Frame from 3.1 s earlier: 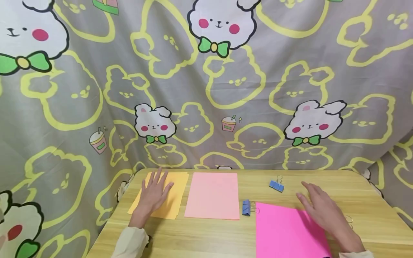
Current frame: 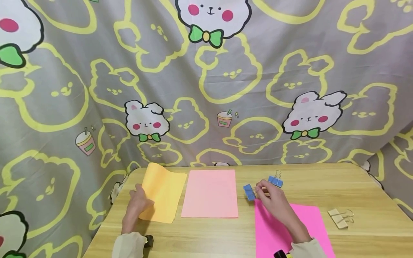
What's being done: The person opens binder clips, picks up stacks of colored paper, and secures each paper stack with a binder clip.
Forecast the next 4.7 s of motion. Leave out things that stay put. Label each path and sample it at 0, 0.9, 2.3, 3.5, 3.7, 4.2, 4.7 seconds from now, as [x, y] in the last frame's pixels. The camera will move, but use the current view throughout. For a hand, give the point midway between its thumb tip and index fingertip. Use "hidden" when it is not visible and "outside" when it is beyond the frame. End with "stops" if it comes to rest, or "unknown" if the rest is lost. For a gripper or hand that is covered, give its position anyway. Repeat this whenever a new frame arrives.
yellow paper stack: [162, 193] [156, 195] [187, 173] [187, 175] [187, 175] [186, 176] [195, 178]
blue binder clip: [249, 192] [251, 193] [254, 189] [255, 188] stops
left hand: [144, 196] [134, 188] [167, 173] [170, 179] [170, 179] [168, 179] [174, 176]
right hand: [257, 192] [258, 191] [260, 189] [262, 188] [263, 190] [266, 185] [266, 183]

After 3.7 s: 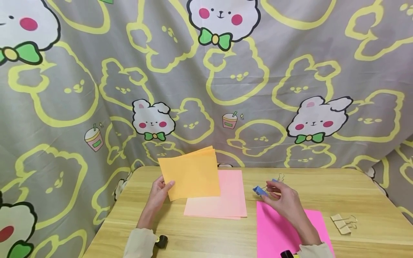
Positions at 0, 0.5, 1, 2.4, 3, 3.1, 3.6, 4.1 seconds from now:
yellow paper stack: [191, 174] [190, 175] [199, 178] [215, 186] [217, 186] [217, 186] [221, 189] [223, 189]
left hand: [174, 178] [173, 178] [179, 175] [195, 181] [197, 181] [197, 182] [201, 184] [203, 185]

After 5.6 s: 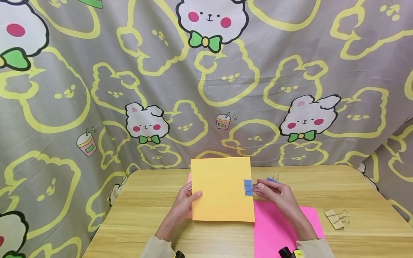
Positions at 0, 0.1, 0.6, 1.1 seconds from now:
yellow paper stack: [222, 189] [223, 190] [226, 210] [224, 223]
blue binder clip: [248, 187] [249, 187] [248, 196] [242, 205]
left hand: [203, 187] [203, 188] [198, 192] [204, 205]
right hand: [259, 184] [260, 183] [257, 188] [248, 195]

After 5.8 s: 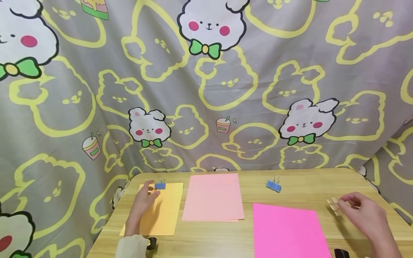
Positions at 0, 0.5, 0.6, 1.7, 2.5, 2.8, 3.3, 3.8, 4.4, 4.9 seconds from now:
light pink paper stack: [214, 197] [214, 197] [214, 197] [214, 197] [218, 206] [219, 208] stops
beige binder clip: [334, 206] [326, 202] [323, 200] [287, 196] [299, 197] [302, 197] [304, 198] [305, 199] [308, 199] [309, 199]
left hand: [155, 187] [178, 181] [182, 180] [202, 197] [205, 200] [209, 198] [208, 193] stops
right hand: [342, 200] [329, 200] [328, 199] [288, 196] [301, 194] [303, 193] [306, 193] [307, 194] [311, 193] [313, 193]

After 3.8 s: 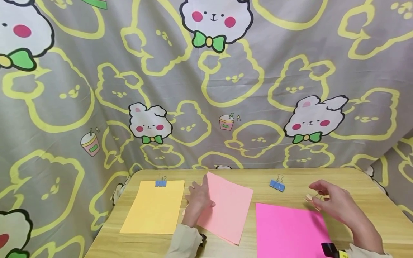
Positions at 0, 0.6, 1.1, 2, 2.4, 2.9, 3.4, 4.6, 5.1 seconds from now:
light pink paper stack: [223, 208] [223, 208] [223, 207] [217, 201] [213, 182] [214, 178] [214, 178] stops
left hand: [211, 191] [211, 191] [210, 191] [202, 190] [199, 177] [199, 177] [201, 181] [203, 184] [203, 183]
right hand: [313, 195] [317, 194] [319, 194] [321, 195] [321, 197] [319, 198] [321, 195] [324, 194] [322, 192]

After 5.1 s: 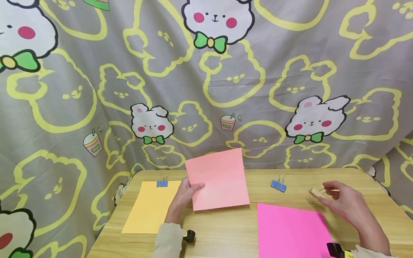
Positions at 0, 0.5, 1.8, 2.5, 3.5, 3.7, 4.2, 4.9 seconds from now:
light pink paper stack: [218, 180] [224, 183] [236, 188] [239, 190] [242, 192] [243, 192] [242, 191] [243, 188]
beige binder clip: [316, 193] [307, 190] [281, 184] [279, 189] [273, 191] [272, 191] [271, 190] [271, 186]
left hand: [205, 183] [210, 185] [222, 189] [224, 189] stops
right hand: [324, 193] [314, 189] [293, 187] [290, 189] [284, 192] [283, 192] [282, 191] [283, 185]

